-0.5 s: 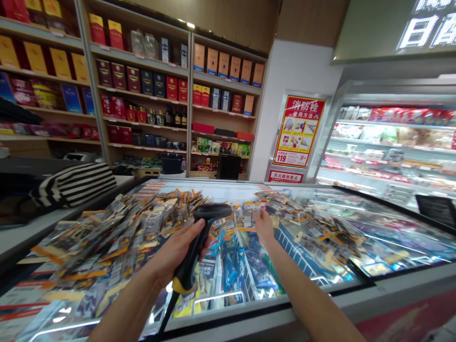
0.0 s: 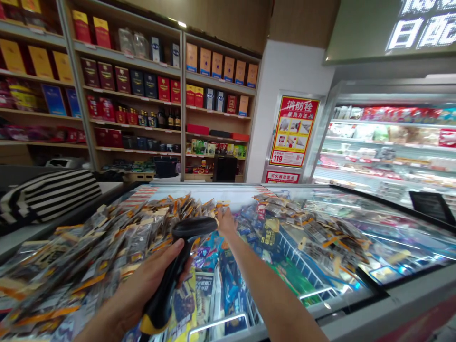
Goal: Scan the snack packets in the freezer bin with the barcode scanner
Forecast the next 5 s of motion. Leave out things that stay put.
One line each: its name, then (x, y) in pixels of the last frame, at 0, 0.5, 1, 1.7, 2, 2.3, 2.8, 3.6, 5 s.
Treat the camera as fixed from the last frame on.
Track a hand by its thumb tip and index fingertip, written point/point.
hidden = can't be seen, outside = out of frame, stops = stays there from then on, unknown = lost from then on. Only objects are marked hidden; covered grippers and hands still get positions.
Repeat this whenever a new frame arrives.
black and yellow barcode scanner: (177, 261) (202, 252) (204, 252) (187, 268) (197, 275) (206, 274) (208, 271) (208, 265) (178, 270)
left hand: (188, 241)/(189, 260) (210, 233)/(211, 248) (212, 232)/(214, 248) (200, 241)/(201, 259) (207, 245)/(213, 263) (218, 246)/(220, 267) (219, 243)/(222, 263) (218, 241)/(222, 259) (192, 244)/(194, 264)

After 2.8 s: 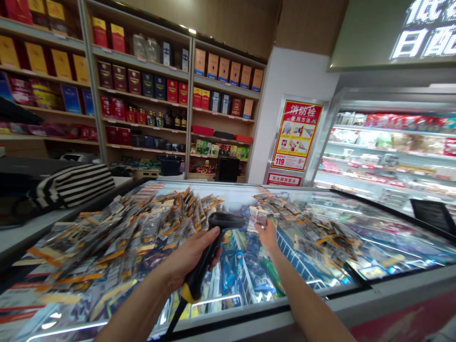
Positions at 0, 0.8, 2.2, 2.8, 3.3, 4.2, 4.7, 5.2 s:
black and yellow barcode scanner: (210, 249) (210, 244) (186, 246) (206, 248) (198, 251) (189, 251) (189, 251) (202, 254)
clear snack packet with orange trim: hidden hidden hidden (262, 234) (260, 230) (241, 230) (251, 226) (261, 222)
left hand: (220, 227)/(222, 244) (219, 226)/(222, 241) (198, 227)/(198, 243) (215, 229)/(215, 244) (209, 230)/(208, 244) (200, 230)/(199, 247) (199, 229)/(200, 245) (214, 233)/(213, 255)
right hand: (257, 223)/(259, 220) (257, 224)/(259, 220) (266, 227)/(267, 221) (272, 231)/(269, 224) (260, 234)/(271, 232) (240, 229)/(241, 222) (249, 225)/(252, 223) (261, 221)/(264, 218)

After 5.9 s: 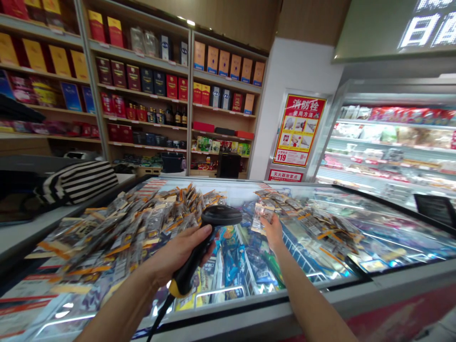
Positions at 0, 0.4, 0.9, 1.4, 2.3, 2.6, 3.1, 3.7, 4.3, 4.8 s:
black and yellow barcode scanner: (202, 244) (203, 244) (203, 244) (206, 249) (204, 246) (201, 243) (204, 243) (188, 240) (186, 229) (205, 217)
clear snack packet with orange trim: (261, 219) (262, 219) (262, 219) (263, 218) (259, 222) (257, 224) (257, 222) (242, 218) (228, 215) (228, 215)
left hand: (213, 227)/(214, 241) (213, 227)/(214, 240) (212, 227)/(212, 241) (218, 229)/(215, 246) (217, 231)/(213, 247) (215, 231)/(210, 245) (215, 229)/(214, 248) (199, 221)/(200, 236) (196, 212)/(197, 227) (208, 202)/(215, 210)

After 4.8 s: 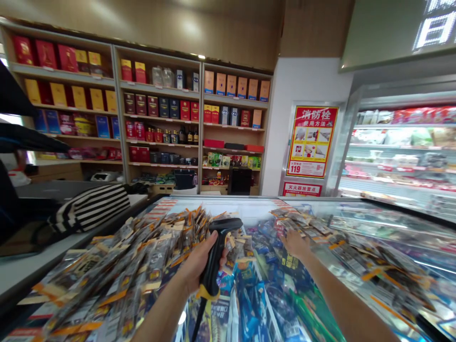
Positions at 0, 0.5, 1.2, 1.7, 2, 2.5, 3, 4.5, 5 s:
black and yellow barcode scanner: (216, 252) (219, 260) (223, 270) (226, 270) (228, 273) (227, 272) (226, 275) hidden hidden
clear snack packet with orange trim: hidden (286, 236) (280, 236) (280, 235) (277, 234) (277, 238) (282, 243) (253, 234) hidden
left hand: (219, 232)/(227, 242) (224, 240)/(232, 251) (230, 250)/(234, 270) (232, 252)/(239, 271) (234, 252)/(240, 272) (236, 255)/(238, 275) (238, 258)/(237, 276) unknown
right hand: (281, 235)/(283, 237) (291, 240)/(296, 240) (282, 236)/(283, 233) (281, 234)/(283, 231) (279, 235)/(281, 232) (278, 235)/(276, 235) (283, 237)/(281, 241) (251, 215)/(249, 218) (282, 215)/(286, 215)

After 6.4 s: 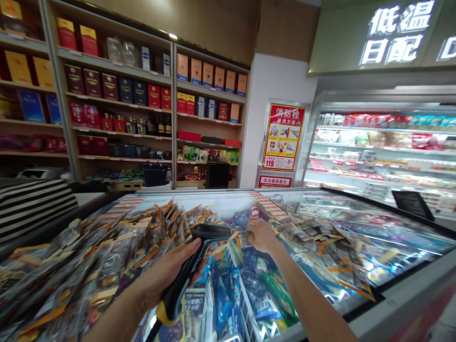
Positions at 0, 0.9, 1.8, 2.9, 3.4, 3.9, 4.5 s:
black and yellow barcode scanner: (190, 262) (193, 269) (192, 270) (181, 263) (188, 272) stops
clear snack packet with orange trim: (243, 238) (249, 225) (247, 231) (219, 240) hidden hidden hidden
left hand: (201, 241)/(203, 258) (199, 252)/(204, 273) (202, 257)/(204, 277) (190, 242)/(193, 268) (199, 249)/(200, 275) (203, 253)/(204, 278) (203, 256)/(201, 277)
right hand: (251, 236)/(247, 227) (248, 228)/(250, 220) (248, 234)/(246, 227) (221, 226)/(221, 219) (261, 220)/(263, 222) unknown

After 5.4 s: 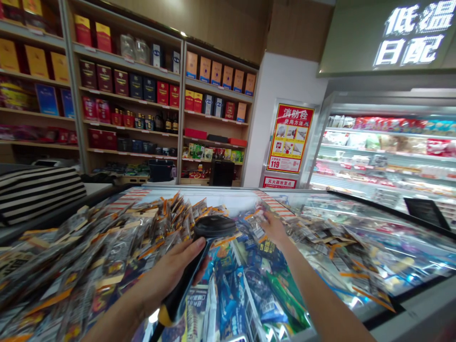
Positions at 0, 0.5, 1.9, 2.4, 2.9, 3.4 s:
black and yellow barcode scanner: (195, 260) (197, 259) (203, 270) (207, 270) (210, 274) (211, 278)
clear snack packet with orange trim: hidden hidden (267, 223) (265, 225) (264, 231) (266, 235)
left hand: (208, 240)/(207, 262) (206, 237)/(209, 255) (215, 251)/(217, 277) (218, 253)/(216, 278) (220, 263)/(219, 287) (220, 268)/(216, 288)

